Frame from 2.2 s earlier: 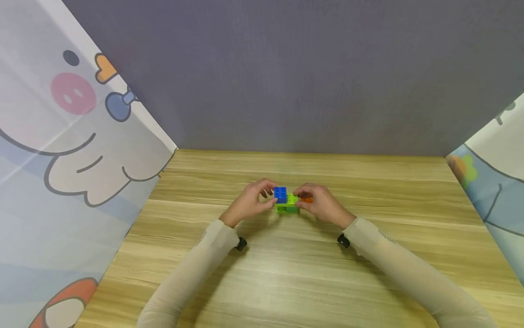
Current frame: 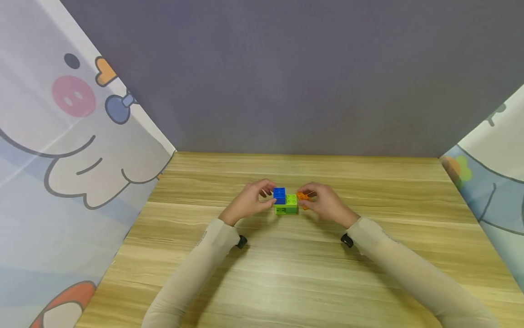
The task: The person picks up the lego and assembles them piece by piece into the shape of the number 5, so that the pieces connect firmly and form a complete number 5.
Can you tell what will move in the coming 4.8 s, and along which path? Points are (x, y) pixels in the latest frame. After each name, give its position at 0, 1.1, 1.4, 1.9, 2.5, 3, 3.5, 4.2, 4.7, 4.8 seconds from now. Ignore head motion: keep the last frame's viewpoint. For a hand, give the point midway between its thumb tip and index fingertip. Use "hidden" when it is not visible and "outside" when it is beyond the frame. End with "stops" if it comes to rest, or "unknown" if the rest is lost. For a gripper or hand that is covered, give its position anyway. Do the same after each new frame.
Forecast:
orange lego plate: (305, 197) (305, 198) (306, 198) (310, 196) (312, 182) (304, 180) (294, 185) (290, 186) stops
right hand: (299, 200) (307, 207) (308, 206) (313, 204) (316, 190) (308, 188) (299, 191) (294, 193) stops

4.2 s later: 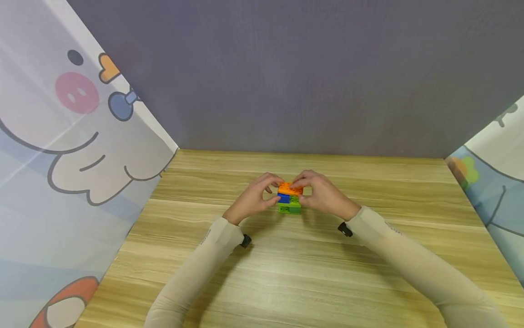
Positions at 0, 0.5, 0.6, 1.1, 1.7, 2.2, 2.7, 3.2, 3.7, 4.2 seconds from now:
orange lego plate: (291, 189) (290, 190) (290, 190) (291, 190) (291, 190) (291, 190) (283, 175) (289, 170) (298, 175) (301, 183)
blue and green lego assembly: (289, 202) (289, 202) (289, 202) (289, 202) (289, 202) (289, 202) (286, 195) (293, 194) (301, 198) (303, 200)
left hand: (283, 193) (284, 195) (284, 195) (284, 196) (284, 197) (283, 196) (275, 177) (282, 176) (293, 188) (298, 192)
right hand: (295, 195) (294, 196) (294, 196) (295, 195) (295, 196) (294, 195) (300, 189) (303, 205) (311, 210) (309, 208)

